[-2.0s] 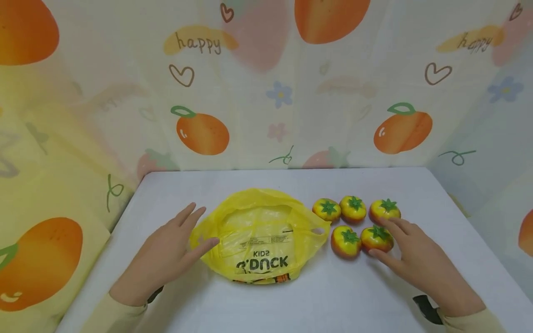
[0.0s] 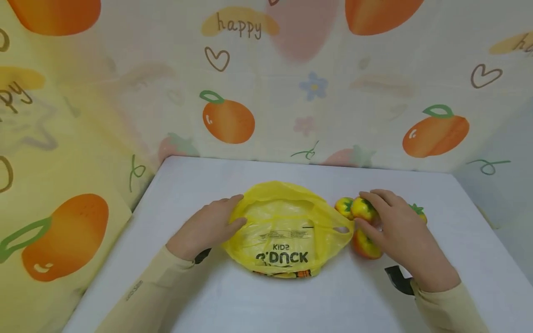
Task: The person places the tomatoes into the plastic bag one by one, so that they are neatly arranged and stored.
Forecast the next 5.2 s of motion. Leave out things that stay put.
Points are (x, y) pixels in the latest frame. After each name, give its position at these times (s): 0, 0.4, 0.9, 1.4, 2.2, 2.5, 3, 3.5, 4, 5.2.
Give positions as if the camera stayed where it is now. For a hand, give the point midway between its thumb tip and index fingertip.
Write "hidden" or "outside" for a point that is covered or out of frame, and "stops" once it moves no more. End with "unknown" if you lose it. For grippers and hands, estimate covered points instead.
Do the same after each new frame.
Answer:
yellow-red tomato: (364, 210) (321, 200) (270, 202) (261, 209) (259, 212) (260, 213) stops
right hand: (352, 209) (308, 200) (259, 202) (249, 208) (248, 210) (248, 209) (282, 213) (350, 230) (354, 239) (351, 238)

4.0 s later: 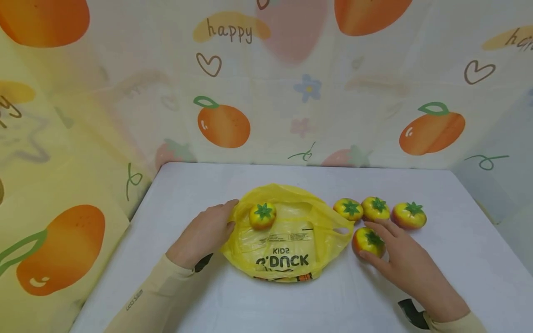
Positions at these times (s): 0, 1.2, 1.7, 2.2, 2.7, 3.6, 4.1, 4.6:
yellow-red tomato: (368, 243) (369, 241) (364, 214) (324, 203) (298, 201) (289, 207) (289, 210) (288, 212)
right hand: (354, 240) (351, 239) (347, 214) (308, 201) (284, 199) (277, 206) (276, 208) (276, 211)

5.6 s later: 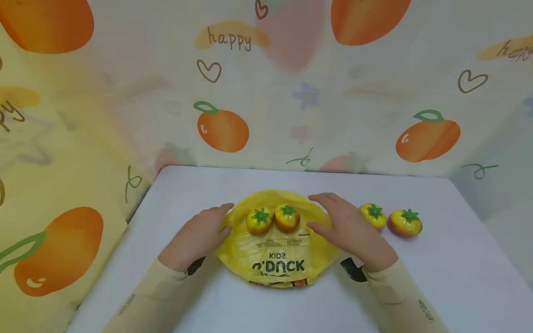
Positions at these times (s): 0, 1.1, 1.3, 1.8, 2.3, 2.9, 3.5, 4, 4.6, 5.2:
yellow-red tomato: (405, 223) (406, 222) (405, 222) (404, 222) (397, 209) (330, 205) (269, 225) (250, 242) (246, 251) (248, 251)
right hand: (304, 211) (392, 218) (391, 219) (392, 220) (381, 208) (317, 205) (257, 227) (238, 244) (235, 253) (235, 253)

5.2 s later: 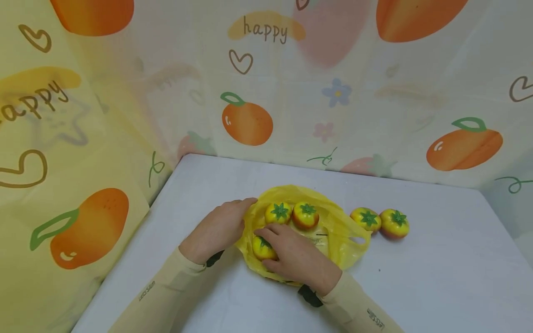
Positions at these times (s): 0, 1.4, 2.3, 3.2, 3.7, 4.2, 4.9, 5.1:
yellow-red tomato: (394, 223) (394, 223) (395, 222) (396, 222) (399, 216) (360, 211) (313, 224) (309, 234)
right hand: (253, 247) (370, 214) (381, 216) (381, 217) (383, 212) (346, 207) (299, 223) (295, 234)

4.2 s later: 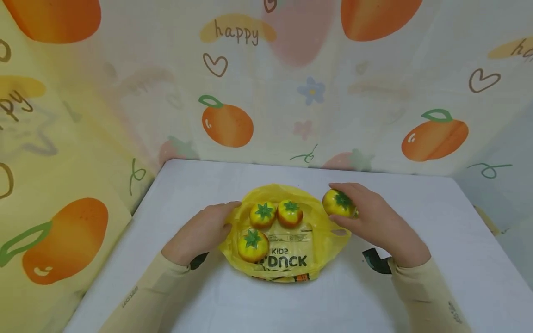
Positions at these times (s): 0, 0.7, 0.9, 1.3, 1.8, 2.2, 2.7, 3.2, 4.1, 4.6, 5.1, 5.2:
yellow-red tomato: (339, 204) (294, 221) (291, 231) (287, 247) (286, 258) stops
right hand: (325, 202) (281, 220) (277, 231) (274, 247) (272, 258) (272, 258) (273, 257) (286, 247) (340, 209) (339, 209) stops

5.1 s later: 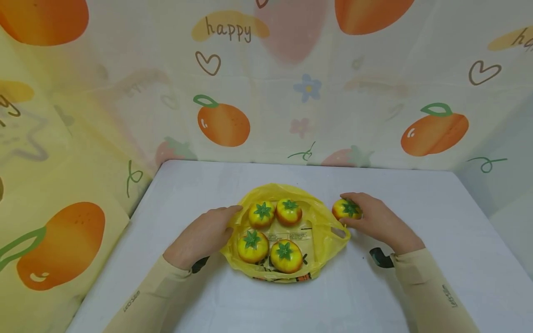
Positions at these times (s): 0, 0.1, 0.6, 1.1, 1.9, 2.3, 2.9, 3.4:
yellow-red tomato: (347, 210) (347, 210) (346, 209) (353, 206) (336, 203) (315, 215) (304, 227) (303, 230)
right hand: (335, 208) (334, 209) (334, 208) (340, 205) (325, 203) (303, 215) (291, 226) (291, 229)

